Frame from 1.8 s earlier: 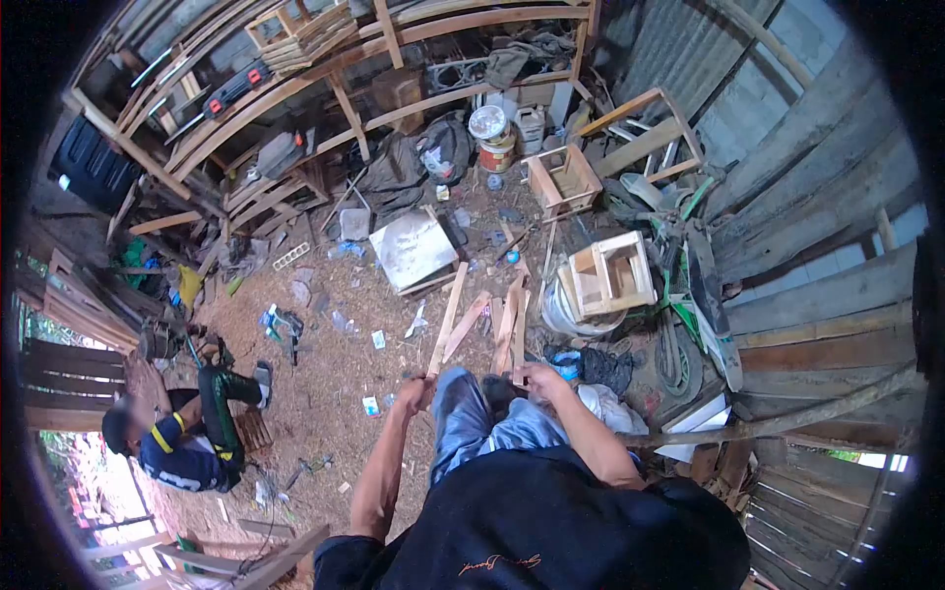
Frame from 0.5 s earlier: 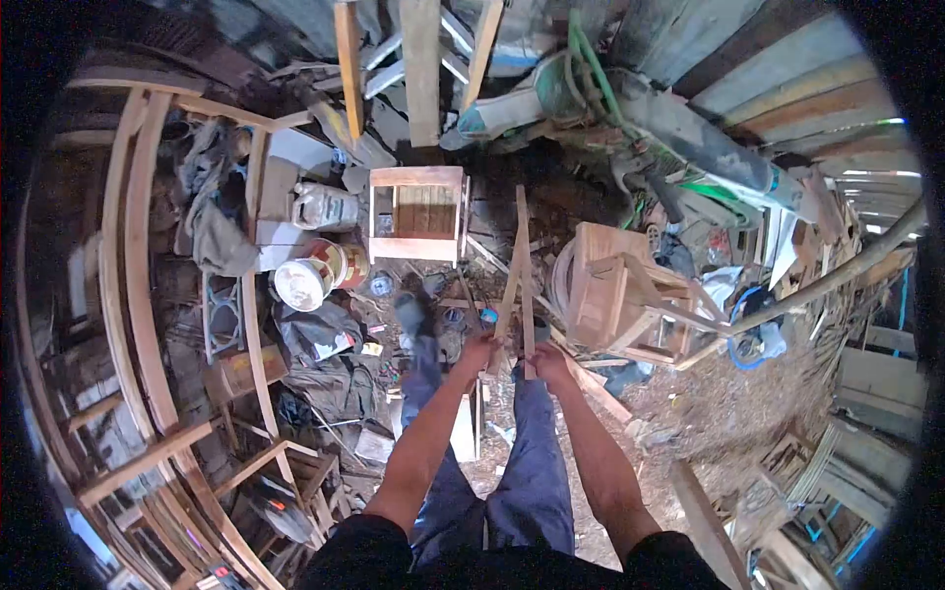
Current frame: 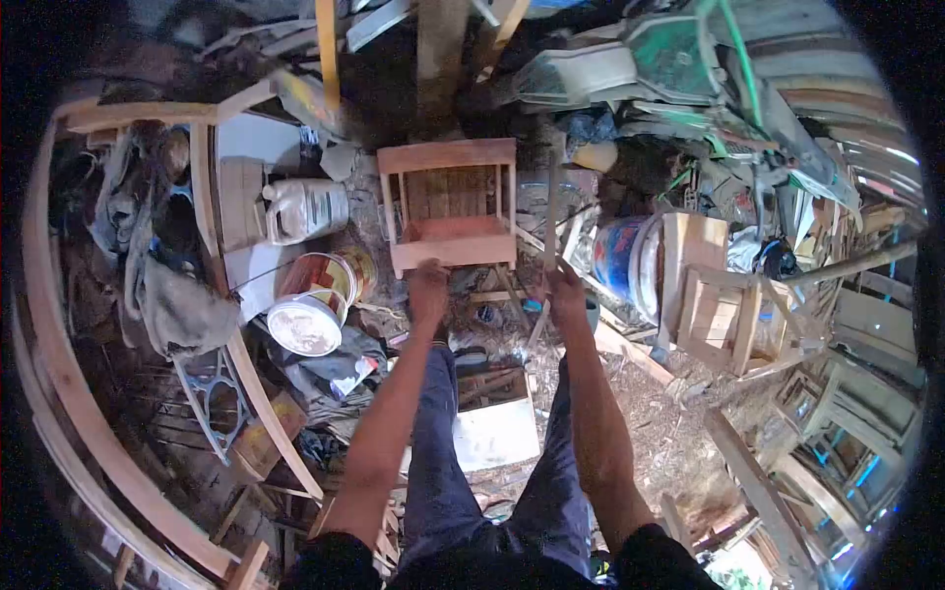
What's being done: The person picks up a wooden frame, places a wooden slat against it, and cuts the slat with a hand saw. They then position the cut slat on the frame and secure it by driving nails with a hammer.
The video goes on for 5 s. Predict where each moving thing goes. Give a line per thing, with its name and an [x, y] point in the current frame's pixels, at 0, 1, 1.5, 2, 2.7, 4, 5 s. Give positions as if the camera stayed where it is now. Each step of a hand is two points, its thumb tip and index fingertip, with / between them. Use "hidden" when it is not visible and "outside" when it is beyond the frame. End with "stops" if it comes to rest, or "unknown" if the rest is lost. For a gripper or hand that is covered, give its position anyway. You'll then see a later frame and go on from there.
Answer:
small slatted wooden frame: [449, 204] [451, 219] [457, 249] [469, 307] [424, 201] [414, 206] [414, 206]
pale wooden slat: [558, 288] [558, 288] [558, 288] [558, 288] [558, 288] [534, 265] [485, 261]
left hand: [445, 271]/[442, 262] [375, 203]/[381, 204] [362, 249]/[390, 249] [401, 251]/[416, 255] [378, 241]/[374, 237] [529, 269]/[527, 259] [478, 218]/[483, 191]
right hand: [547, 269]/[549, 256] [514, 175]/[511, 174] [543, 246]/[527, 271] [521, 247]/[516, 255] [480, 240]/[486, 226] [533, 272]/[533, 267] [485, 245]/[493, 239]

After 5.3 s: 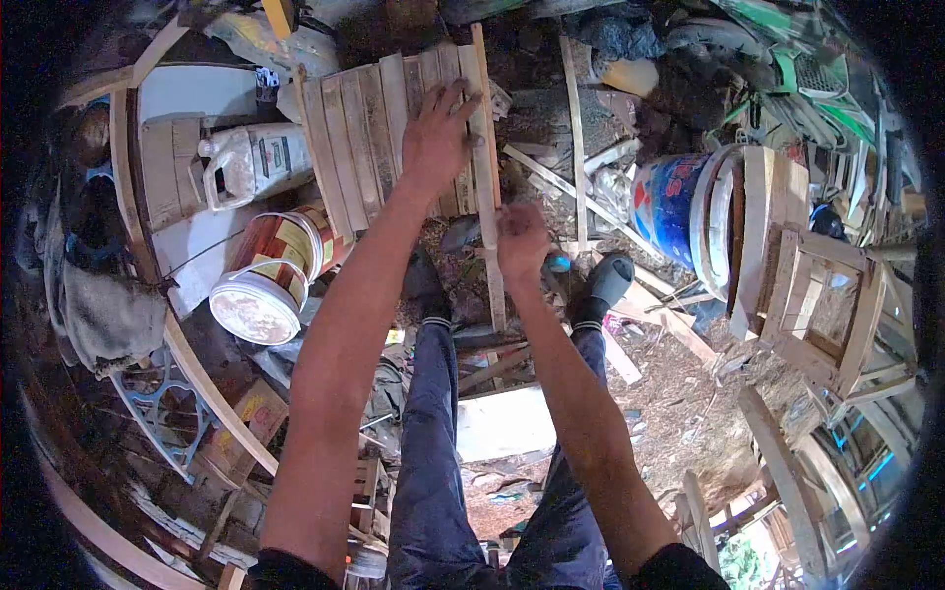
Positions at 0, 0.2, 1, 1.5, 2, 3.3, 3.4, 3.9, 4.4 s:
pale wooden slat: [487, 199] [483, 200] [482, 197] [482, 194] [496, 186] [558, 120] [562, 112] [580, 186] [449, 239]
hand saw with wooden handle: [582, 100] [582, 100] [582, 100] [582, 100] [582, 100] [583, 93] [583, 92] [636, 119] [727, 264]
left hand: [475, 138]/[477, 97] [472, 138]/[475, 96] [469, 151]/[474, 106] [471, 149]/[476, 100] [480, 187]/[502, 154] [559, 125]/[542, 122] [561, 124]/[545, 122] [598, 191]/[582, 170] [469, 250]/[451, 213]
right hand: [504, 216]/[517, 209] [483, 223]/[497, 215] [483, 218]/[493, 223] [479, 216]/[492, 222] [493, 214]/[506, 223] [620, 104]/[623, 103] [624, 104]/[626, 103] [680, 147]/[682, 154] [717, 372]/[701, 333]

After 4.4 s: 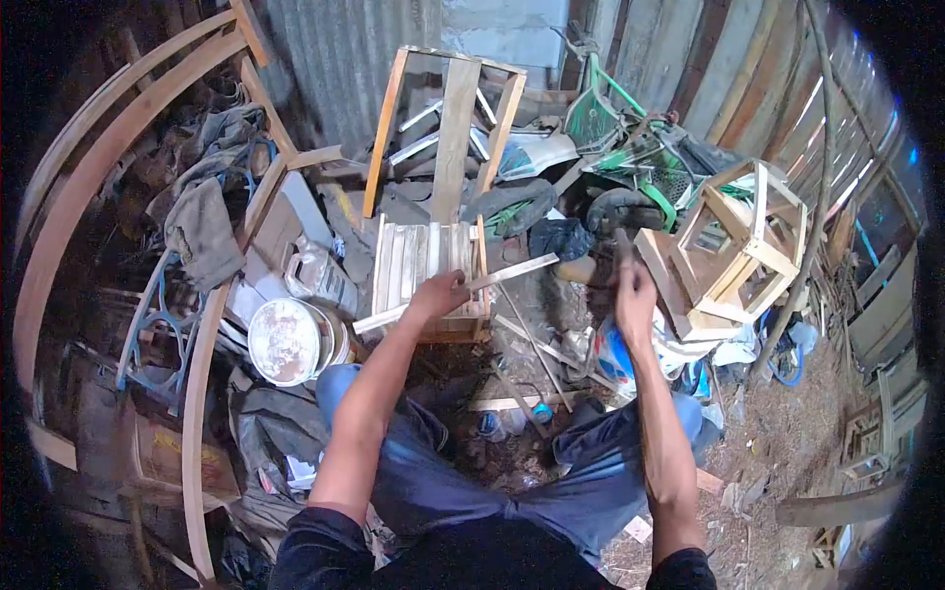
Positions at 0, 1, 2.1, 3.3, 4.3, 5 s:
pale wooden slat: [458, 291] [480, 302] [466, 295] stops
hand saw with wooden handle: [625, 258] [498, 281] [474, 307] [475, 314] [474, 306] [472, 303]
right hand: [627, 261]/[619, 276] [519, 319]/[515, 337] [489, 341]/[495, 360] [489, 340]/[493, 354] stops

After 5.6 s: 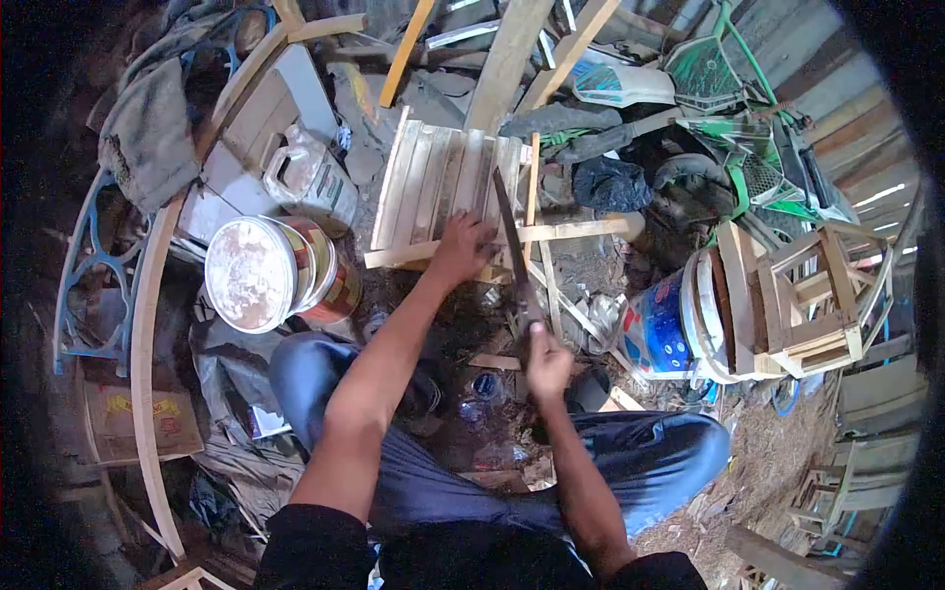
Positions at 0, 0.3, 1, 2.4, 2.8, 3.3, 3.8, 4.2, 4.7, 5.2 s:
pale wooden slat: [499, 237] [516, 235] [515, 230] [527, 231] [524, 231] [524, 230] [524, 225] [525, 225] [530, 239] [543, 255]
hand saw with wooden handle: [518, 263] [585, 262] [535, 255] [526, 273] [530, 285] [531, 267] [535, 251] [555, 246] [570, 274] [585, 284]
left hand: [489, 253]/[491, 233] [513, 245]/[513, 229] [522, 234]/[517, 216] [518, 229]/[510, 219] [522, 229]/[513, 218] [523, 232]/[516, 219] [524, 228]/[517, 211] [519, 231]/[516, 215] [513, 223]/[515, 210] [519, 247]/[524, 233]
right hand: [538, 326]/[532, 346] [586, 331]/[584, 350] [541, 314]/[533, 344] [524, 331]/[514, 339] [529, 352]/[516, 363] [532, 317]/[525, 323] [541, 296]/[534, 313] [566, 289]/[560, 314] [579, 326]/[575, 345] [584, 324]/[575, 346]

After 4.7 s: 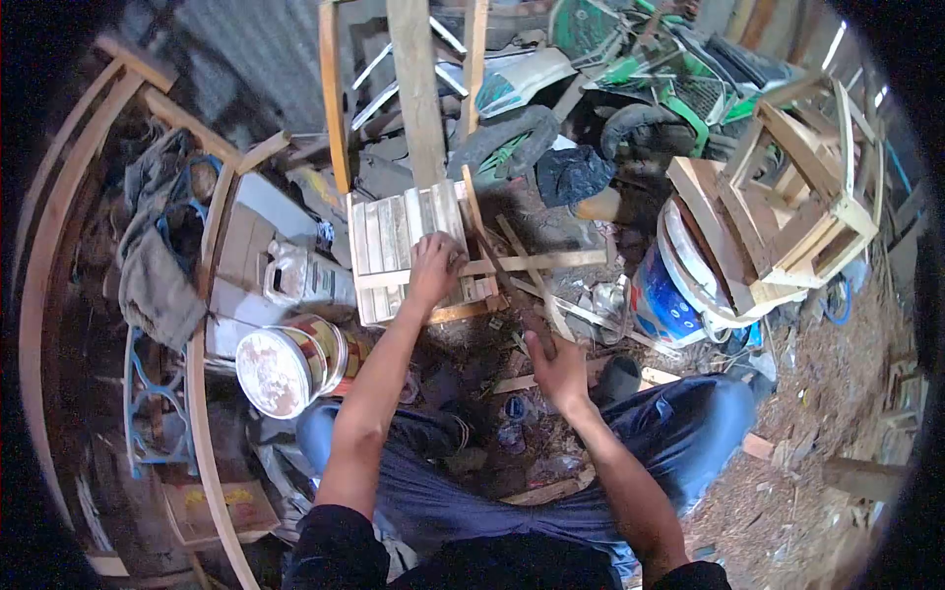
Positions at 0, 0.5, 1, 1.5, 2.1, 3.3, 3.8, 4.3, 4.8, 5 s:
pale wooden slat: [481, 267] [497, 277] [471, 228] [439, 240] [467, 271] [479, 244] [484, 231] [492, 228] stops
hand saw with wooden handle: [511, 288] [527, 291] [578, 252] [488, 220] [484, 216] [531, 243] [515, 247] [508, 237] [514, 232] [511, 226]
left hand: [460, 259]/[457, 247] [472, 278]/[472, 264] [461, 249]/[458, 236] [461, 239]/[464, 236] [448, 288]/[440, 280] [478, 254]/[480, 232] [470, 206]/[451, 185] [473, 210]/[457, 184] [472, 213]/[456, 187] [467, 195]/[444, 185]
right hand: [533, 332]/[544, 350] [536, 329]/[544, 351] [560, 318]/[563, 313] [498, 298]/[517, 283] [521, 264]/[516, 256] [559, 278]/[561, 305] [526, 268]/[533, 300] [513, 257]/[519, 283] [528, 251]/[531, 287] [519, 246]/[527, 279]

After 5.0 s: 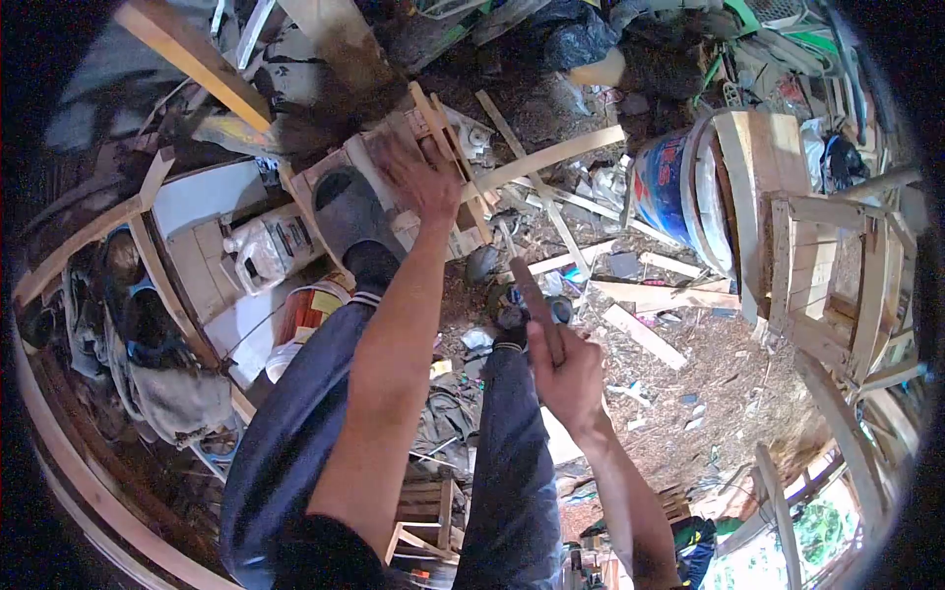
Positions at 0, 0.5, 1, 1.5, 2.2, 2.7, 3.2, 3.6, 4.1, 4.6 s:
hand saw with wooden handle: [517, 263] [475, 189] [493, 206] [500, 234] [501, 228] [480, 197] [496, 210] [492, 194] [489, 209] [508, 253]
right hand: [534, 323]/[544, 344] [484, 247]/[496, 257] [520, 272]/[528, 304] [520, 302]/[526, 322] [514, 288]/[518, 305] [495, 254]/[497, 265] [511, 275]/[521, 293] [550, 239]/[548, 282] [508, 263]/[514, 282] [527, 323]/[526, 329]

